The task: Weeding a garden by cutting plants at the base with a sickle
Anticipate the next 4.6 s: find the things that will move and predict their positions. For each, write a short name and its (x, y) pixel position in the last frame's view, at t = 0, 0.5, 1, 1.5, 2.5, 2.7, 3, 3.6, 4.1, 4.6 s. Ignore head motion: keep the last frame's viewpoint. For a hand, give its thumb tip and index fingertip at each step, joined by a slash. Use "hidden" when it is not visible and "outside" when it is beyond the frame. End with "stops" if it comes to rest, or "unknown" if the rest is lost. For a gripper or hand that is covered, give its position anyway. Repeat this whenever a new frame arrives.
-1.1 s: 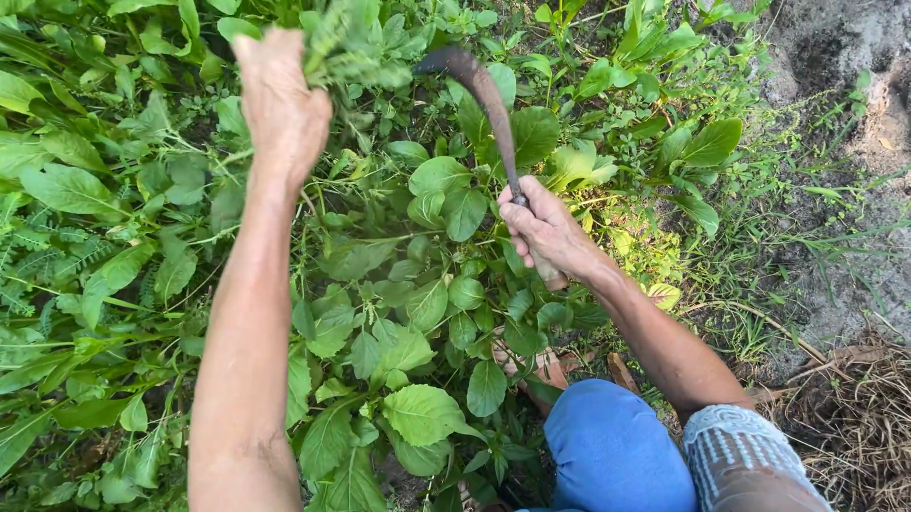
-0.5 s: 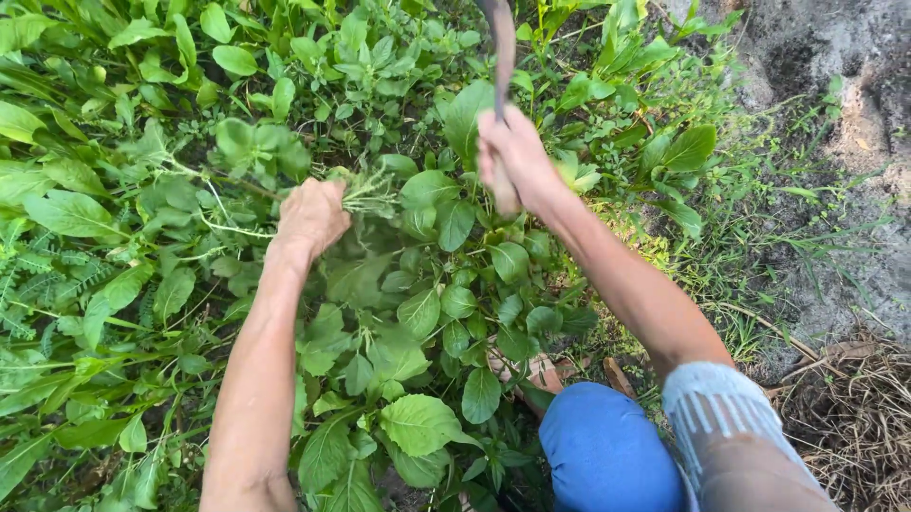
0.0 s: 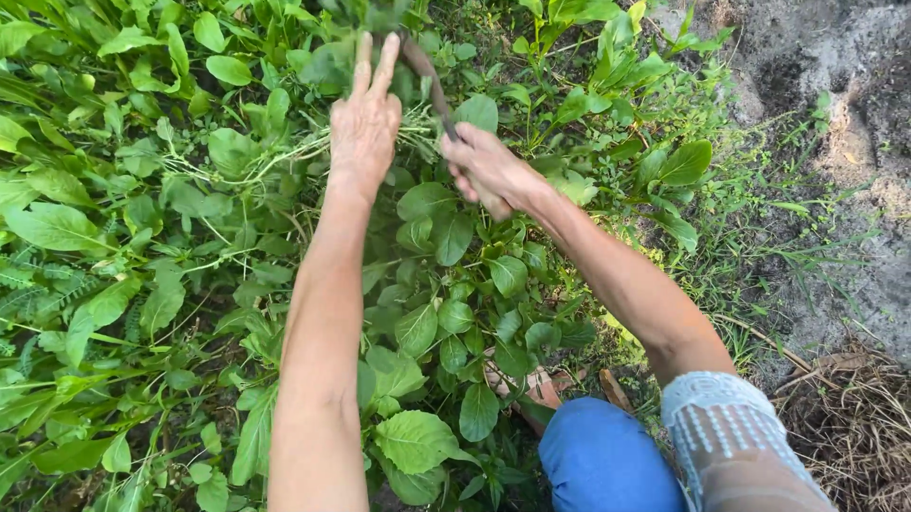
curved metal sickle: (441, 107) (443, 208) (438, 278) (502, 201) (492, 148) (455, 213) (458, 209) (433, 257) (416, 254) (403, 254)
bunch of green weeds: (342, 139) (328, 255) (344, 269) (208, 179) (244, 214) (303, 222) (330, 219) (323, 245) (315, 226) (310, 225)
left hand: (370, 107)/(379, 88) (371, 251)/(374, 245) (355, 260)/(368, 248) (172, 218)/(172, 179) (248, 229)/(243, 206) (306, 232)/(309, 207) (339, 237)/(349, 203) (350, 262)/(358, 232) (330, 230)/(334, 218) (341, 239)/(341, 231)
right hand: (444, 148)/(447, 151) (479, 265)/(475, 259) (467, 314)/(472, 308) (527, 273)/(532, 262) (526, 211)/(522, 206) (492, 261)/(489, 257) (492, 269)/(491, 262) (451, 279)/(457, 277) (446, 285)/(453, 287) (434, 281)/(444, 281)

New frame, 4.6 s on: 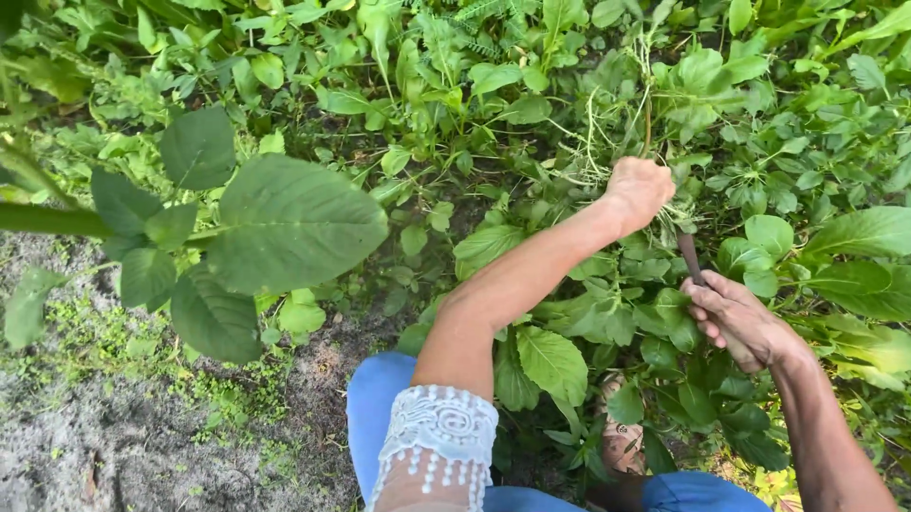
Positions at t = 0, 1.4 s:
curved metal sickle: (688, 249) (735, 274)
bunch of green weeds: (636, 168) (430, 216)
left hand: (642, 197)/(647, 193) (422, 232)/(441, 196)
right hand: (687, 288)/(689, 296) (718, 352)/(726, 360)

